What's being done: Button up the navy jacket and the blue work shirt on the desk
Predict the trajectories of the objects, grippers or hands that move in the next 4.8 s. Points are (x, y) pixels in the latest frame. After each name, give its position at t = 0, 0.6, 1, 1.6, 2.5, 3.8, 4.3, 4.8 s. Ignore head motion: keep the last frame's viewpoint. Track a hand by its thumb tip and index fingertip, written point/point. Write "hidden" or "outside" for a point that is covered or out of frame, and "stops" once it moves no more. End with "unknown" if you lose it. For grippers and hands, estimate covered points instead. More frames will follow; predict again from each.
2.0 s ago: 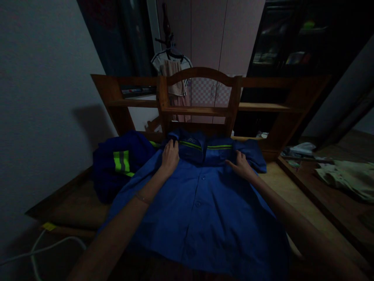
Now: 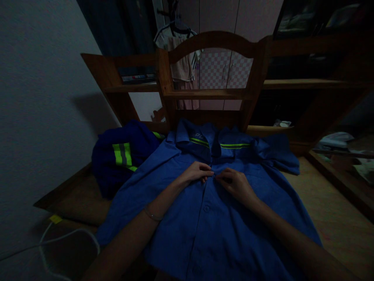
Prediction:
right hand: (220, 179)/(215, 179) (216, 178)/(216, 175) (217, 178)/(216, 176) (218, 177)/(218, 177) (221, 174)/(218, 175) (222, 174)/(222, 173) stops

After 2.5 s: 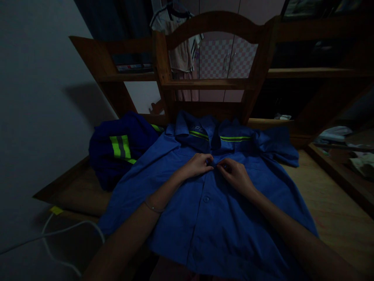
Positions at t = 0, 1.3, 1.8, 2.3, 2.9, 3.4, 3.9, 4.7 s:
left hand: (213, 169)/(214, 164) (214, 160)/(215, 162) (214, 162)/(217, 162) (215, 169)/(218, 164) (216, 171)/(219, 168) stops

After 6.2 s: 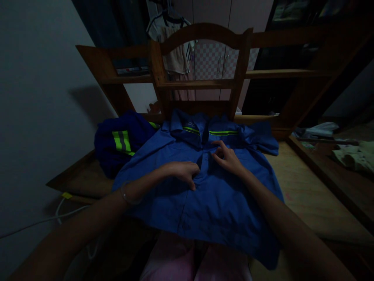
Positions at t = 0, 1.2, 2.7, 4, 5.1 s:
blue work shirt: (202, 174) (200, 174) (200, 174) (193, 170) (192, 171)
left hand: (194, 191)/(191, 180) (195, 190)/(193, 184) (197, 191)/(191, 197) (183, 197)/(179, 199) (184, 216)/(181, 210)
right hand: (214, 155)/(213, 144) (214, 156)/(212, 146) (215, 155)/(213, 146) (194, 206)/(189, 200) (194, 219)/(189, 210)

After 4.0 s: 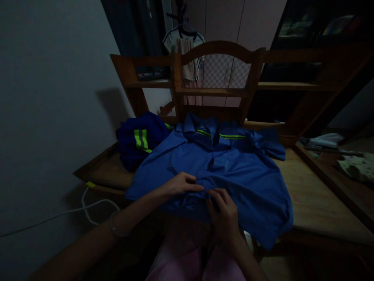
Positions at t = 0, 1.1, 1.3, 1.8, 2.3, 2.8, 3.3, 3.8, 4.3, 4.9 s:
left hand: (204, 188)/(198, 191) (206, 205)/(200, 201) (207, 200)/(202, 198) (207, 200)/(206, 197) (206, 203)/(200, 201) (200, 193)/(195, 194) (199, 192)/(199, 192) (204, 189)/(203, 193) (209, 187)/(211, 191) (207, 194)/(207, 193)
right hand: (211, 199)/(207, 192) (213, 208)/(209, 200) (215, 205)/(212, 200) (214, 205)/(212, 204) (214, 205)/(213, 203) (213, 205)/(209, 202) (213, 202)/(210, 192) (212, 201)/(208, 190) (220, 193)/(215, 191) (220, 191)/(217, 193)

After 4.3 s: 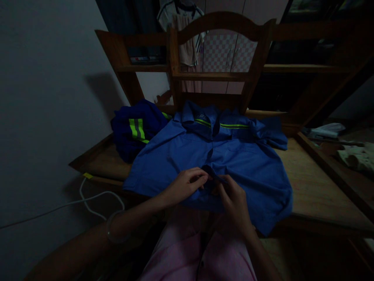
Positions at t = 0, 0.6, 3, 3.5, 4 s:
blue work shirt: (210, 157) (210, 157) (216, 164) (218, 165) (214, 163)
left hand: (209, 177)/(211, 181) (207, 184)/(206, 183) (212, 159)/(214, 150) (204, 136)/(205, 125) (188, 64)/(180, 33)

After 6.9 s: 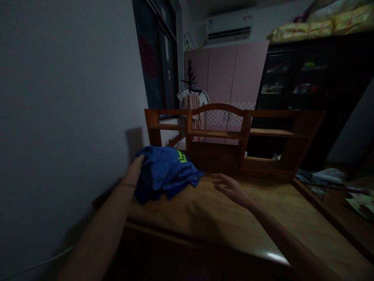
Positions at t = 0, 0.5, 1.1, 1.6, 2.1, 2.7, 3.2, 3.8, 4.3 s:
right hand: (216, 186)/(212, 176) (224, 194)/(219, 194) (248, 178)/(245, 179) (243, 186)/(242, 187) (242, 189)/(240, 189) stops

